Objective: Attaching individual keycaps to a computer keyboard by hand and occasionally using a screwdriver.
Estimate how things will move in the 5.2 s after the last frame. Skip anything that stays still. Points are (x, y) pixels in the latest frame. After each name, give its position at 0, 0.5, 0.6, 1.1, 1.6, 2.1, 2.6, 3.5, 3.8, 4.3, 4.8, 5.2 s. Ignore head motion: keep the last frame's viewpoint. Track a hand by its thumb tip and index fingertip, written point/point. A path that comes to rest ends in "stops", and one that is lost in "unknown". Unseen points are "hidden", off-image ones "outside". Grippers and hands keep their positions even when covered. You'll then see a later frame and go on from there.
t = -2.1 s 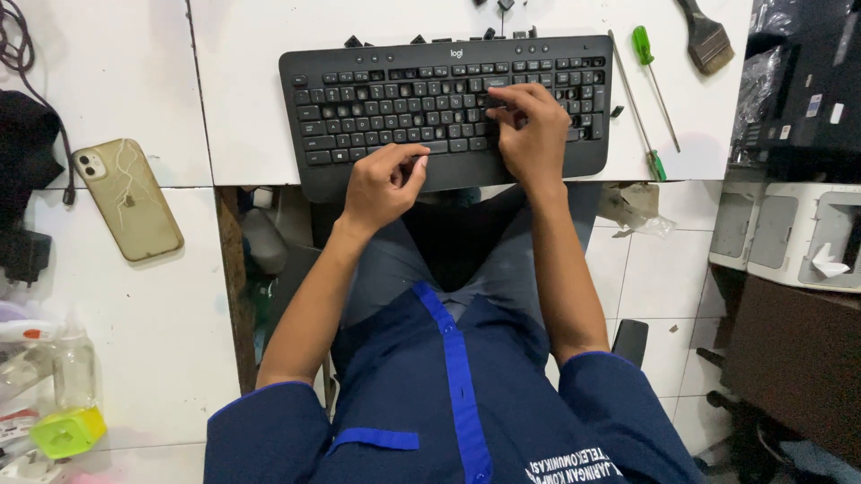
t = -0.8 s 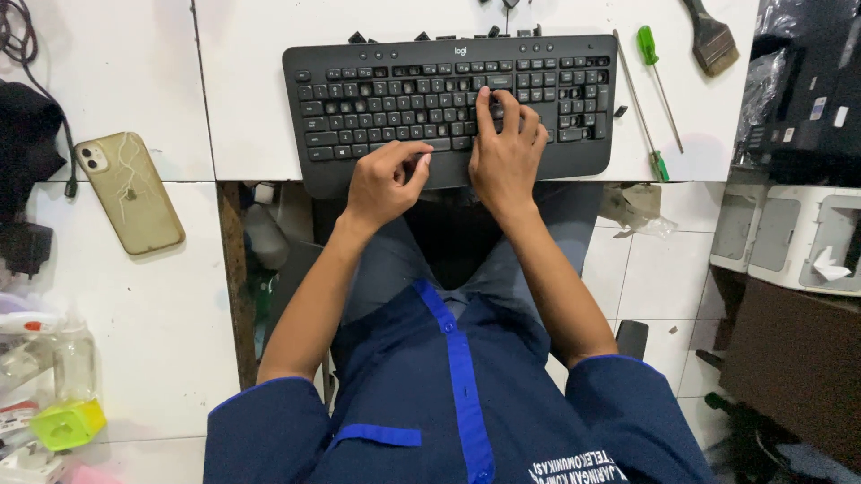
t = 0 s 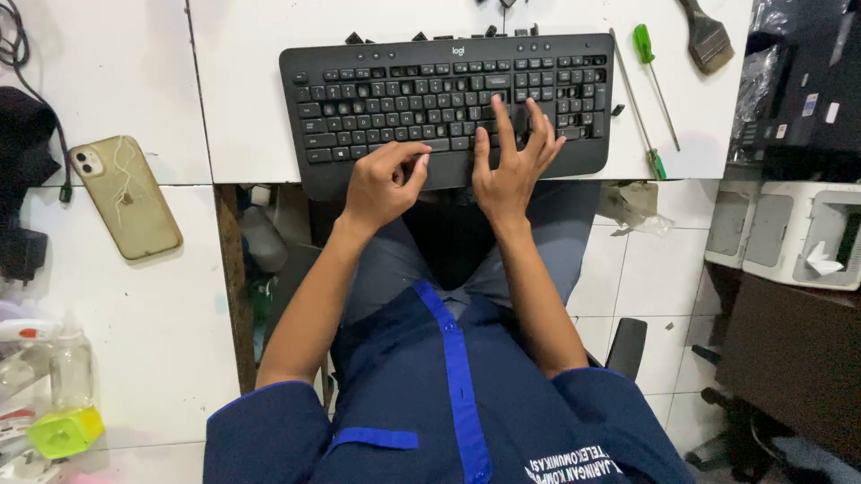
black Logitech keyboard: (447, 116) (447, 116) (447, 116) (447, 116) (447, 116) (450, 121) (452, 143) stops
wide black keycap: (443, 38) (443, 38) (443, 38) (443, 38) (443, 38) (443, 38) (443, 38) (488, 84) (499, 172) (479, 196) (494, 141) (494, 121)
left hand: (427, 158)/(430, 151) (423, 160)/(428, 152) (423, 159)/(428, 152) (422, 160)/(428, 153) (423, 163)/(426, 153) (445, 204)/(432, 173) (441, 214)/(444, 187) (460, 205)/(451, 177) (480, 194)/(477, 163) (469, 196)/(467, 181) (478, 165)/(479, 148) (457, 176)/(464, 166)
right hand: (477, 131)/(492, 101) (535, 24)/(533, 10) (531, 22)/(532, 15) (528, 15)/(528, 14) (534, 19)/outside (524, 43)/(527, 43) (513, 60)/(516, 60) (499, 98)/(490, 62) (497, 187)/(506, 155) (472, 207)/(482, 187) (499, 148)/(497, 134) (499, 124)/(492, 113)

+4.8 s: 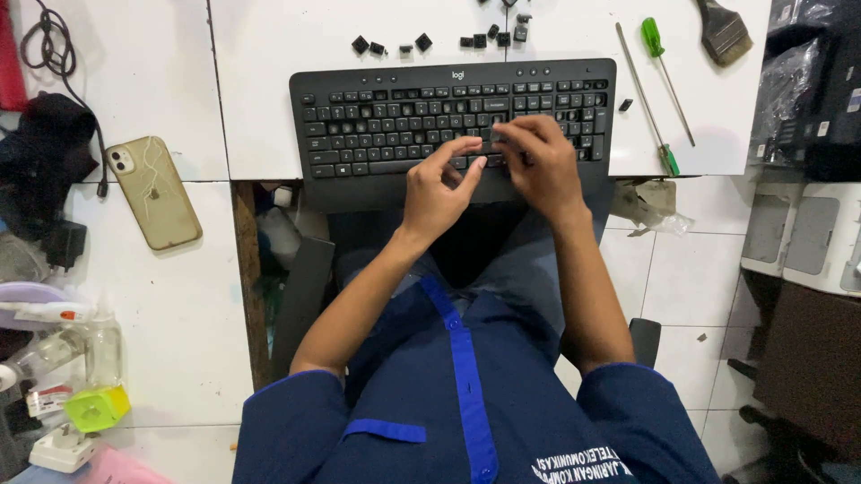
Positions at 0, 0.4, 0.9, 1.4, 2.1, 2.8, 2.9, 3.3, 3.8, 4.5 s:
wide black keycap: (495, 136) (498, 118) stops
small black keycap: (361, 44) (361, 44) (361, 44) (361, 44) (361, 44) (361, 44) (361, 44) (361, 44) (362, 44) (473, 118)
left hand: (478, 160)/(479, 142) (459, 171)/(465, 161) (458, 180)/(465, 172) (454, 182)/(457, 172) (394, 143)/(398, 137) (397, 146)/(401, 139) stops
right hand: (501, 144)/(497, 128) (502, 120)/(496, 109) (503, 120)/(499, 121) (516, 128)/(505, 136) (489, 86)/(481, 70) (482, 114)/(475, 86) (500, 113)/(495, 80) (489, 93)/(490, 76) (367, 52)/(356, 34) (476, 126)/(480, 108)

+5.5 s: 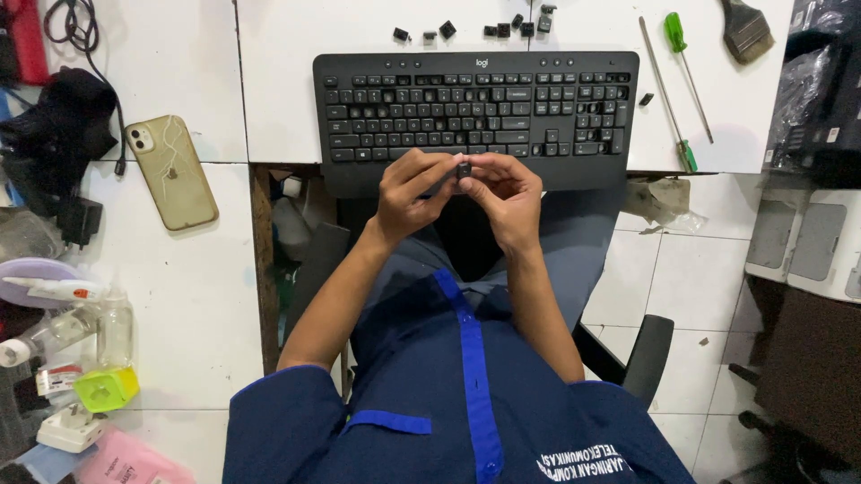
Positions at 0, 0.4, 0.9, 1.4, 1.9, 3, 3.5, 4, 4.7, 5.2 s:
small black keycap: (464, 169) (464, 170) (469, 165) (447, 130) (438, 126) hidden hidden hidden hidden hidden
small black keycap: (401, 34) (401, 34) (401, 34) (401, 34) (401, 34) (401, 34) (390, 21) (442, 126) (441, 136) (447, 158)
left hand: (459, 173)/(464, 157) (463, 172)/(462, 162) (462, 168)/(461, 168) (427, 146)/(433, 125) (420, 150)/(428, 118) (422, 150)/(427, 124) (422, 152)/(427, 126) (427, 143)/(430, 123) (444, 144)/(447, 144) (449, 163)/(451, 150)
right hand: (459, 180)/(471, 157) (455, 181)/(470, 155) (474, 168)/(479, 151) (451, 135)/(448, 119) (444, 126)/(440, 126) (428, 56)/(425, 61) (390, 27)/(383, 15) (453, 134)/(454, 112) (449, 144)/(439, 123) (452, 164)/(447, 125)

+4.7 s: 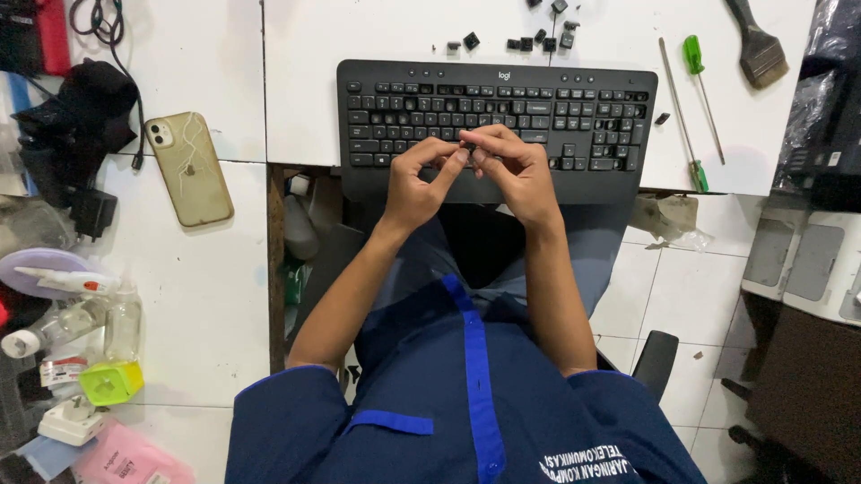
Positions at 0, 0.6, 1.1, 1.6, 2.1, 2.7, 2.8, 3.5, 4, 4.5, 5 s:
small black keycap: (467, 145) (472, 168) (450, 151) (434, 88) (424, 90) stops
left hand: (468, 153)/(471, 153) (473, 172)/(476, 160) (454, 156)/(451, 144) (419, 125)/(420, 108) (410, 125)/(407, 101) stops
right hand: (472, 153)/(464, 132) (474, 173)/(471, 134) (460, 160)/(449, 140) (438, 95)/(429, 81) (436, 84)/(426, 84) (440, 88)/(432, 92) (440, 88)/(425, 82) (435, 86)/(423, 86) (430, 83)/(431, 98) (425, 83)/(429, 95) (426, 106)/(423, 82)

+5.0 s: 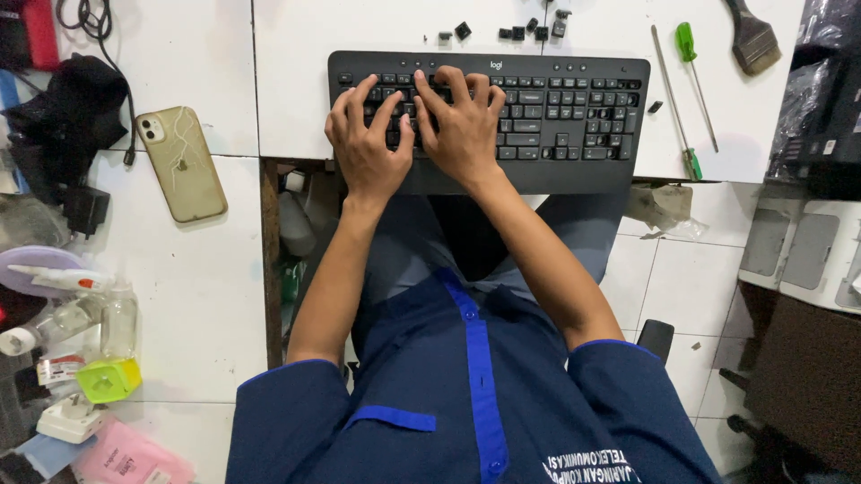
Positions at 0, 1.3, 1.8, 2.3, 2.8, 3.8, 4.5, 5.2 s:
small black keycap: (444, 36) (432, 114) (446, 84) (434, 85) stops
left hand: (403, 118)/(400, 95) (425, 121)/(428, 105) (409, 118)/(412, 104) (404, 119)/(407, 107) (403, 122)/(407, 109) (405, 122)/(407, 110) (403, 122)/(409, 112) (374, 118)/(379, 107)
right hand: (420, 99)/(416, 75) (431, 127)/(434, 102) (448, 93)/(443, 78) (440, 86)/(434, 77) (440, 80)/(438, 89) (443, 74)/(439, 85) (545, 35)/(553, 26) (536, 35)/(548, 18)

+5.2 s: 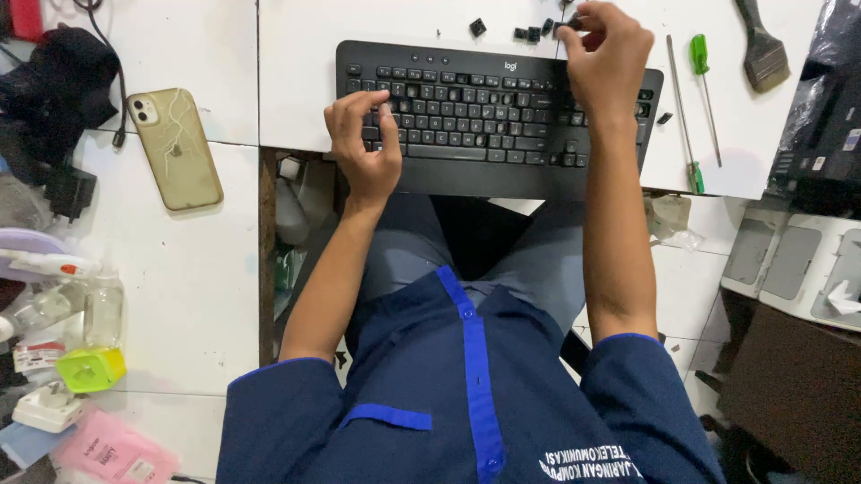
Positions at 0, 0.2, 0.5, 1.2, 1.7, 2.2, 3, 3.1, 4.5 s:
small black keycap: (570, 26) (448, 80) (411, 89) (411, 90) (406, 88) (403, 81) hidden hidden hidden
small black keycap: (580, 16) (580, 16) (580, 16) (580, 16) (580, 16) (580, 16) (574, 24) (574, 28) (526, 112)
left hand: (382, 109)/(388, 98) (370, 109)/(376, 98) (368, 110)/(373, 98) (371, 110)/(376, 100) (372, 111)/(377, 102) (375, 111)/(378, 101) (377, 111)/(380, 101) (377, 111)/(381, 101) (434, 136)/(438, 126)
right hand: (552, 32)/(566, 15) (448, 90)/(447, 69) (410, 99)/(408, 78) (415, 93)/(408, 81) (423, 96)/(417, 99) (413, 90)/(410, 96) (577, 21)/(575, 18) (573, 33)/(571, 23) (528, 122)/(569, 71)

